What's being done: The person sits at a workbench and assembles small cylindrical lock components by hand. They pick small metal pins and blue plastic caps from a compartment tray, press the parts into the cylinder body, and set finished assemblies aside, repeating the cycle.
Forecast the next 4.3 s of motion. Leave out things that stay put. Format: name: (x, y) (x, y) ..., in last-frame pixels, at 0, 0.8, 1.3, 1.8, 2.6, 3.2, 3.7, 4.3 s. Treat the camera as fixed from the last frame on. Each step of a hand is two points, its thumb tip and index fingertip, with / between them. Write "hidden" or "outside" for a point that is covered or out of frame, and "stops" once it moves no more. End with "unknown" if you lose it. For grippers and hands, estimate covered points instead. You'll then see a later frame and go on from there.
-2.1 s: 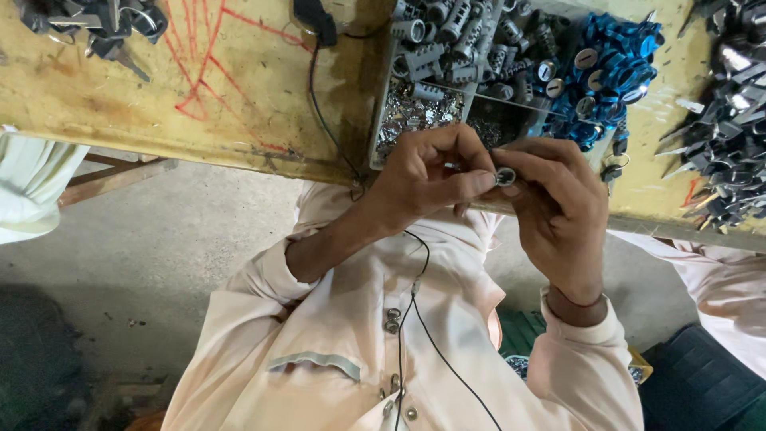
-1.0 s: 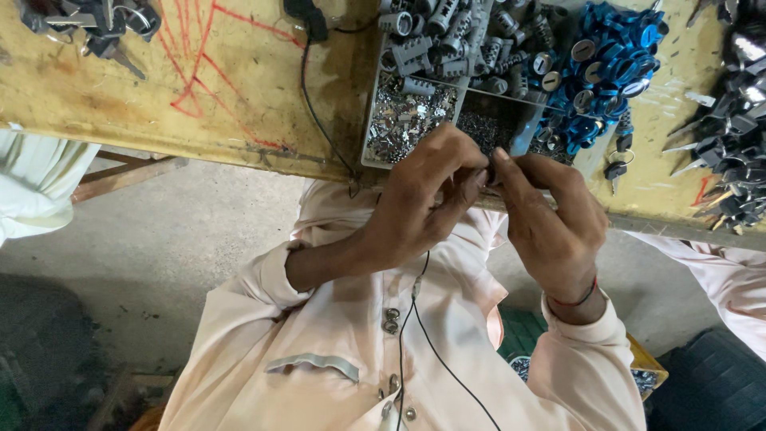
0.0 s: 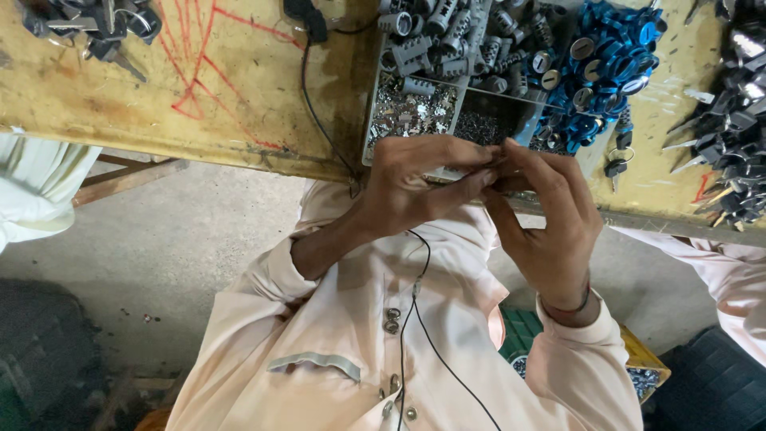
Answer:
blue lock cap: hidden hidden hidden (623, 103) (520, 184) (505, 203) (503, 170) (519, 208)
black-headed keys on a ring: (620, 157) (620, 157) (620, 157) (620, 157) (620, 157) (620, 157) (622, 163) (572, 201)
left hand: (483, 180)/(489, 157) (476, 180)/(489, 166) (485, 179)/(498, 168) (486, 185)/(498, 170) (476, 199)/(482, 191) (495, 210)/(515, 179) (495, 177)/(502, 153) (502, 211)/(525, 189)
right hand: (491, 188)/(512, 146) (618, 121)/(614, 98) (572, 76)/(573, 67) (623, 110)/(627, 93) (528, 188)/(528, 171) (509, 197)/(523, 177) (604, 178)/(640, 166) (555, 206)/(611, 221)

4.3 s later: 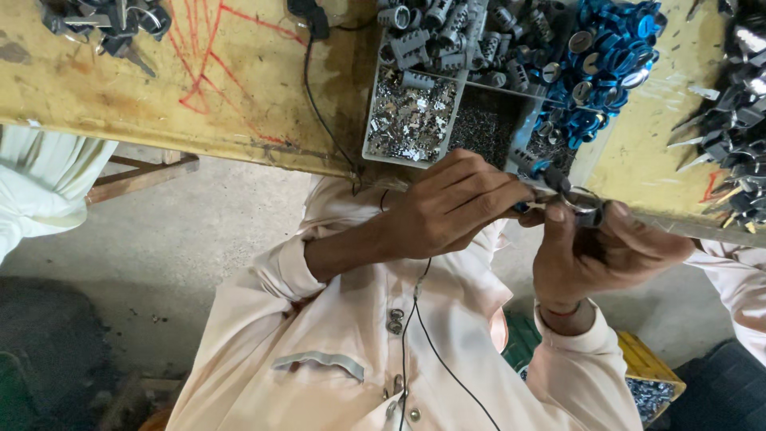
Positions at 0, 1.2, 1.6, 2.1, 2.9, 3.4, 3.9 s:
left hand: (505, 209)/(527, 186) (420, 159)/(412, 148) (413, 144)/(414, 140) (420, 141)/(411, 139) (426, 139)/(410, 138) (409, 147)/(415, 129) (422, 143)/(417, 136)
right hand: (559, 206)/(616, 220) (482, 167)/(490, 158) (483, 155)/(494, 148) (496, 143)/(501, 132) (501, 148)/(501, 139) (498, 143)/(507, 134) (499, 144)/(505, 134)

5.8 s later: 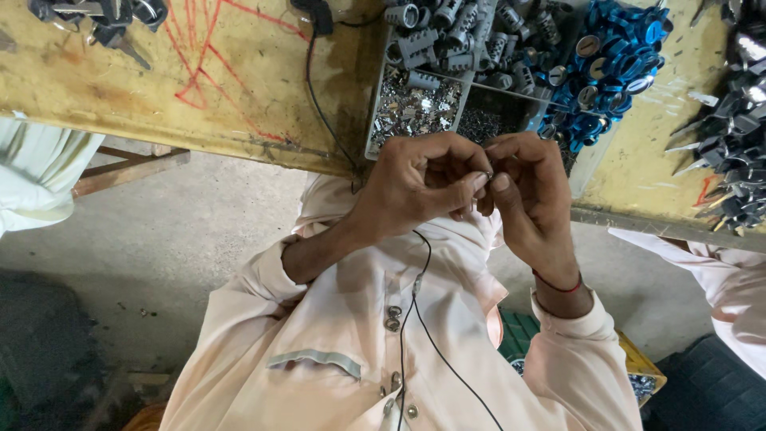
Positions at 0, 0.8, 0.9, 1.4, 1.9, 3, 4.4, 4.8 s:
small metal shutter plate: (488, 176) (481, 167) (481, 163) (482, 161) (484, 162) (489, 179) (493, 172) (495, 174)
left hand: (479, 181)/(486, 173) (473, 169)/(475, 157) (472, 169)/(476, 156) (470, 162)/(476, 155) (471, 166)/(476, 156) (482, 187)/(481, 171) (485, 177)/(488, 165) (481, 180)/(483, 170)
right hand: (497, 175)/(502, 153) (501, 168)/(502, 163) (499, 166)/(506, 156) (513, 162)/(506, 161) (498, 165)/(508, 149) (494, 183)/(503, 173) (547, 171)/(554, 166) (547, 170)/(560, 166)

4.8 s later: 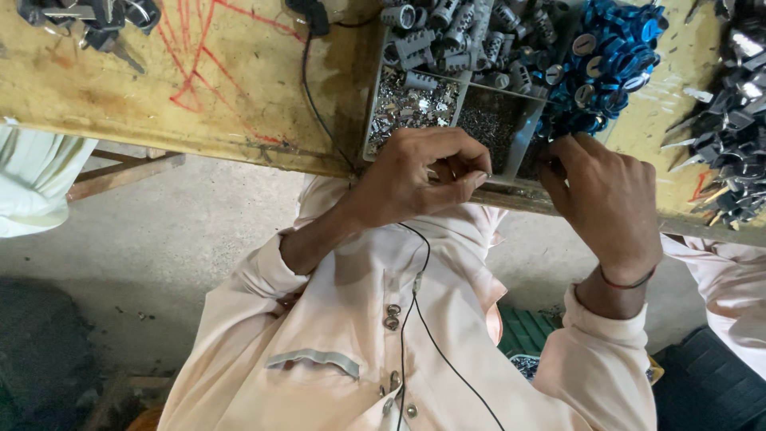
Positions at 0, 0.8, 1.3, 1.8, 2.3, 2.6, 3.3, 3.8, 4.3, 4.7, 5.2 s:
thin metal pin: hidden (556, 182) (503, 189) (494, 186) hidden hidden hidden hidden hidden hidden hidden
left hand: (479, 178)/(481, 169) (489, 183)/(490, 167) (486, 189)/(494, 175) (480, 189)/(488, 182) (476, 201)/(483, 182) (475, 191)/(478, 187) (475, 194)/(479, 188) (479, 192)/(483, 186) stops
right hand: (544, 168)/(557, 163) (570, 178)/(575, 172) (509, 190)/(516, 185) (502, 186)/(504, 192) (493, 188)/(493, 185) (562, 149)/(572, 134) (559, 75)/(561, 65) (642, 109)/(648, 96) (524, 70)/(533, 55) (527, 63)/(535, 54) (533, 66)/(539, 48)

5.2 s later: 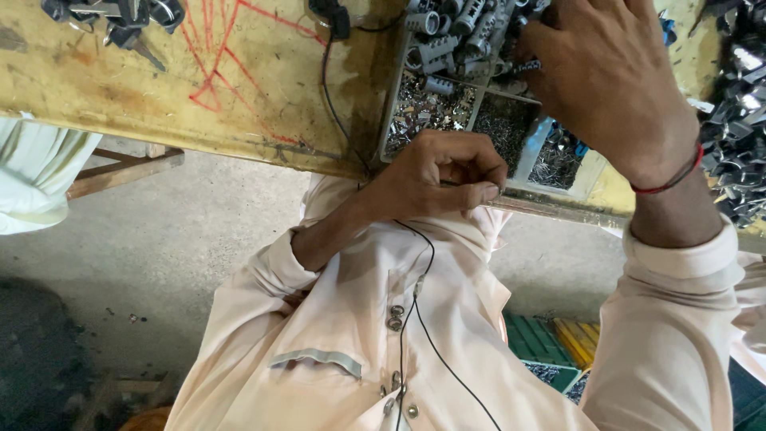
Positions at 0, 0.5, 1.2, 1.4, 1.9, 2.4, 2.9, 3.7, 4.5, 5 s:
grey lock cylinder: (528, 67) (514, 181) (488, 184) (494, 170) (490, 165) (490, 167) (490, 170) hidden (503, 190) (487, 166)
blue lock cap: hidden hidden hidden hidden hidden (579, 154) (534, 159) (501, 186) (514, 189) (499, 166)
left hand: (487, 194)/(493, 187) (487, 196)/(496, 188) (480, 186)/(466, 185) (487, 187)/(483, 169) (483, 173)/(487, 156) (478, 177)/(487, 162) (472, 180)/(482, 167) (479, 207)/(488, 198) (506, 197)/(523, 168) (492, 175)/(506, 151)
right hand: (539, 74)/(546, 57) (503, 192)/(528, 156) (513, 183)/(505, 173) (499, 176)/(503, 166) (545, 82)/(554, 74) (581, 143)/(585, 144) (535, 168)/(550, 155) (518, 188)/(513, 181) (609, 176)/(605, 153) (685, 134)/(706, 121)

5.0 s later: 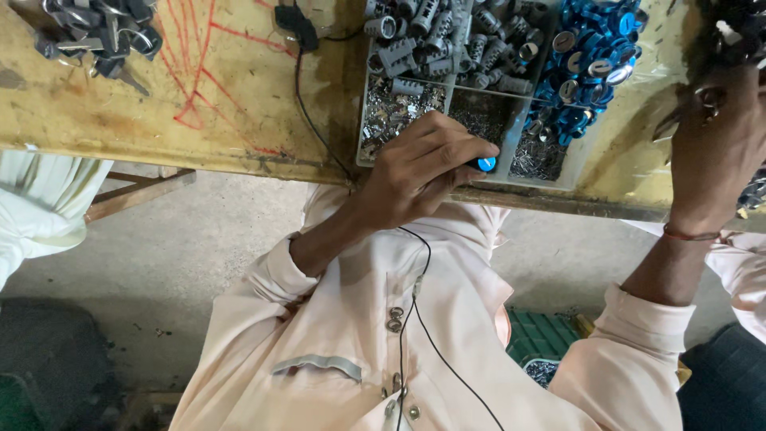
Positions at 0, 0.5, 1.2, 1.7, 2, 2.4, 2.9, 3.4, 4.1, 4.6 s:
grey lock cylinder: (474, 164) (479, 174) hidden hidden hidden hidden hidden hidden (622, 111) (622, 111)
blue lock cap: (486, 163) (491, 172) (500, 215) (502, 213) (504, 212) (506, 210) (511, 198) (574, 180) (621, 119) (621, 119)
black-headed keys on a ring: hidden hidden (519, 217) (543, 217) (539, 219) (540, 209) (539, 203) (587, 187) (621, 141) (621, 141)
left hand: (482, 173)/(490, 148) (487, 181)/(497, 159) (483, 221)/(502, 198) (507, 223)/(519, 195) (511, 231)/(522, 202) (512, 230)/(525, 191) (487, 203)/(503, 175) (490, 218)/(501, 163) (405, 146)/(406, 141) (425, 146)/(412, 145)
right hand: (691, 116)/(712, 100) (736, 120)/(736, 113) (535, 222)/(516, 176) (553, 216)/(545, 167) (553, 220)/(545, 181) (549, 208)/(547, 174) (551, 195)/(544, 152) (576, 186)/(588, 145) (471, 155)/(477, 146) (476, 156)/(479, 147)

